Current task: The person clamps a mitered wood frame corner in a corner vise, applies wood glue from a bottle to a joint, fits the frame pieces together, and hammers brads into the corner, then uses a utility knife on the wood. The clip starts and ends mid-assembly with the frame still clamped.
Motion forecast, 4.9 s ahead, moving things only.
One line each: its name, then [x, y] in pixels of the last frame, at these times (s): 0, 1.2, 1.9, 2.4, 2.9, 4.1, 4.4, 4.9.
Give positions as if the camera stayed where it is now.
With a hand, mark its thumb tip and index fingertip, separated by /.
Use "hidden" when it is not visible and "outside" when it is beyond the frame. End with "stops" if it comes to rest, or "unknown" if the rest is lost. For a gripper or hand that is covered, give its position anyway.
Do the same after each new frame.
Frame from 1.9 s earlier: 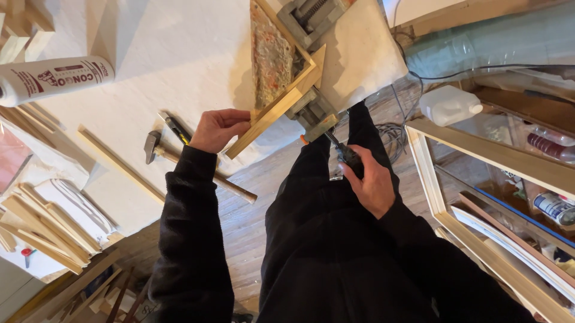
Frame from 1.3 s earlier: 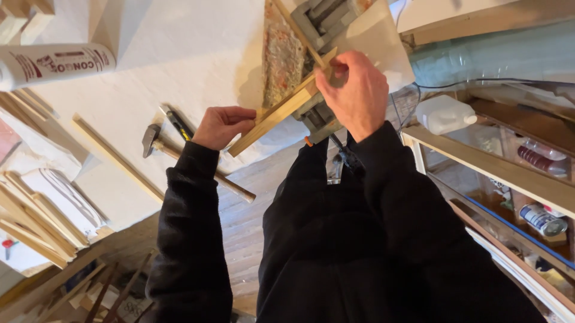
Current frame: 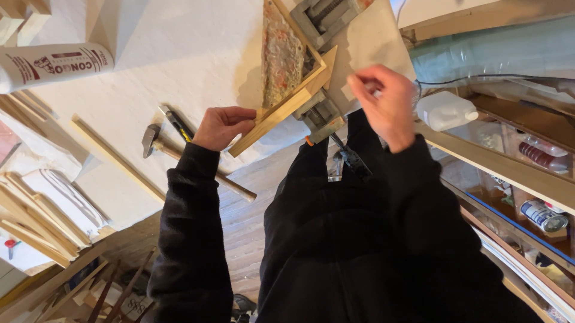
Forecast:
L-shaped wooden frame corner: [322, 65] [319, 65] [316, 63] [321, 65] [321, 72] [333, 76] stops
left hand: [250, 124]/[255, 115] [249, 125]/[253, 115] [247, 123]/[251, 114] [249, 125]/[254, 116] [250, 127]/[255, 119] [348, 167]/[352, 163] [369, 152]/[366, 172] [358, 150]/[358, 157]
right hand: [352, 78]/[354, 78] [359, 159]/[348, 157] [332, 86]/[325, 63] [326, 72]/[328, 69] [314, 75]/[324, 75] outside outside outside

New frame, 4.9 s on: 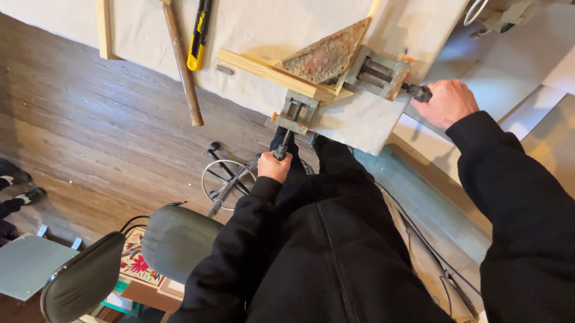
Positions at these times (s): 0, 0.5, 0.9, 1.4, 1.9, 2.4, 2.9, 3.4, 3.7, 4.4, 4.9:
small gray strip of brads: [225, 70] [225, 70] [225, 70] [222, 100] [213, 144] [226, 147] [241, 151] [236, 92] [235, 75] [227, 74] [227, 74]
black vise screw handle: [280, 153] [279, 151] [266, 161] [266, 161] [266, 161] [266, 161] [266, 161] [266, 161] [266, 161] hidden hidden
black vise screw handle: [420, 92] [417, 94] [431, 85] stops
left hand: [289, 154]/[282, 159] [287, 151]/[281, 155] [232, 111]/[225, 95] [230, 106]/[230, 96] [214, 149]/[219, 124] [216, 153]/[221, 130] [225, 154]/[227, 145] [231, 98]/[230, 89] [230, 86]/[229, 74] [326, 86]/[323, 81] [318, 90]/[319, 82]
right hand: [412, 101]/[426, 100] [411, 104]/[423, 102] [417, 109]/[436, 90] [273, 133]/[268, 117] [220, 149]/[210, 137] [224, 154]/[216, 145] [226, 156]/[220, 148] [262, 127]/[260, 129] [285, 123]/[283, 122] [337, 82]/[335, 75] [304, 52]/[304, 51]

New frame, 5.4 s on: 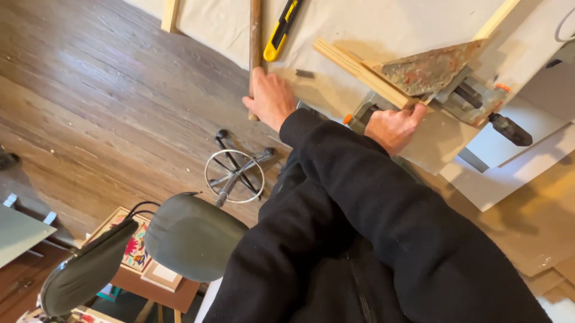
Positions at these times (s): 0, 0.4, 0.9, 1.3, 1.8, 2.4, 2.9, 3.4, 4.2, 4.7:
wooden-handled hammer: [255, 45] [288, 27] [477, 83] [465, 77] [469, 83] [469, 86] [472, 88] [511, 152] [463, 158] [465, 155]
left hand: [411, 115]/[416, 108] [403, 119]/[411, 113] [422, 115]/[425, 113] [424, 115]/[431, 110] [434, 114]/[434, 110] [432, 113]/[435, 105] [434, 111]/[435, 105] [430, 110]/[429, 105] [424, 110]/[425, 104] [423, 109]/[425, 101]
right hand: [243, 101]/[258, 86] [283, 81]/[306, 72] [467, 125]/[479, 115] [455, 108]/[470, 105] [453, 109]/[469, 104] [455, 110]/[469, 104] [462, 109]/[471, 105] [486, 187]/[496, 172] [461, 195]/[479, 166] [461, 193]/[477, 165]

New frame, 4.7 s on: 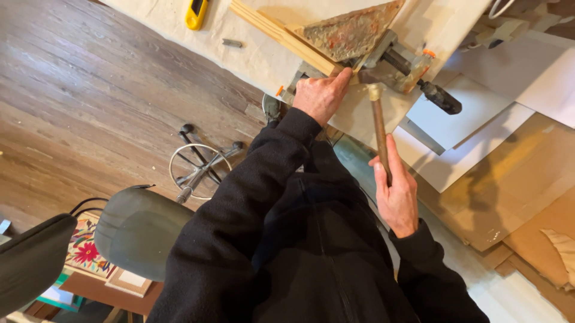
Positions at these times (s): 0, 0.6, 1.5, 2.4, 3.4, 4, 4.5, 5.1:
wooden-handled hammer: [379, 124] [393, 126] [402, 128] [393, 125] [392, 123] [382, 120] [381, 128] [398, 121]
left hand: [346, 82]/[347, 73] [345, 83]/[348, 68] [335, 96]/[345, 34] [344, 90]/[351, 33] stops
right hand: [378, 164]/[392, 135] [389, 165]/[403, 137] [400, 170]/[410, 149] [395, 162]/[404, 138] [393, 162]/[402, 140] [386, 156]/[397, 133] [383, 159]/[394, 138] [395, 163]/[404, 139]

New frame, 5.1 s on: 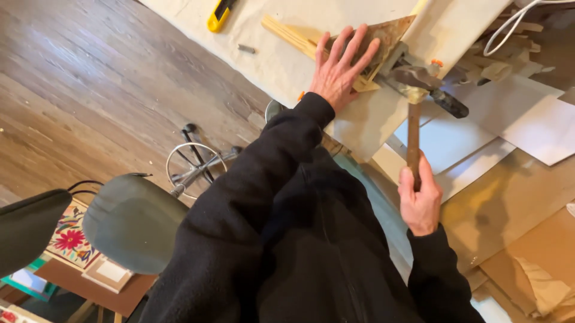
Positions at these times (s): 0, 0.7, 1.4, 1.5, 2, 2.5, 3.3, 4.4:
wooden-handled hammer: [413, 127] [306, 56] outside [207, 4] stops
black vise screw handle: hidden hidden [303, 156] [303, 156] [308, 143] [308, 145] [302, 154] [304, 150]
black vise screw handle: [450, 103] [450, 103] [450, 103] [489, 106] [486, 108] [507, 107] [515, 101] [515, 102]
left hand: [357, 93]/[378, 39] [331, 117]/[334, 94] [215, 24]/[196, 20] [224, 44]/[207, 27] [323, 143]/[310, 152] [322, 151]/[310, 156] [301, 140]/[308, 161] [305, 141]/[323, 149]
right hand: [405, 170]/[416, 147] [311, 133]/[318, 105] [467, 148]/[480, 138] [461, 152]/[485, 135] [447, 136]/[455, 142] [452, 130]/[470, 128] [478, 133]/[481, 128] [466, 139]/[482, 139]

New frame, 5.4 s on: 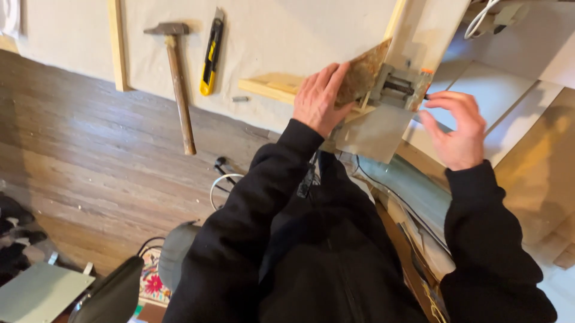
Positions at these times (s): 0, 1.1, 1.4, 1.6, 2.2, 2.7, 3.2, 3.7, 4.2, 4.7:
mottled triangular block: [361, 72] [301, 47] stops
L-shaped wooden frame corner: [363, 106] [327, 108] [257, 67] [243, 71] [246, 110] [251, 118] [239, 127] [244, 146] [255, 154] [249, 185]
left hand: [349, 106]/[345, 60] [278, 110]/[275, 95] [204, 132]/[184, 116] [195, 143]/[179, 124] [214, 159]/[197, 136] [202, 180]/[175, 157] [205, 179]/[180, 177] [215, 189]/[151, 185] [147, 189]/[140, 179] [226, 233]/[193, 208]
right hand: [427, 111]/[434, 106] [347, 26]/outside [303, 116]/[291, 76] [302, 127]/[299, 104] [311, 153]/[307, 130] [307, 158]/[297, 138] [307, 164]/[298, 140] [312, 161]/[297, 140] [312, 162]/[293, 142] [275, 174]/[258, 159]

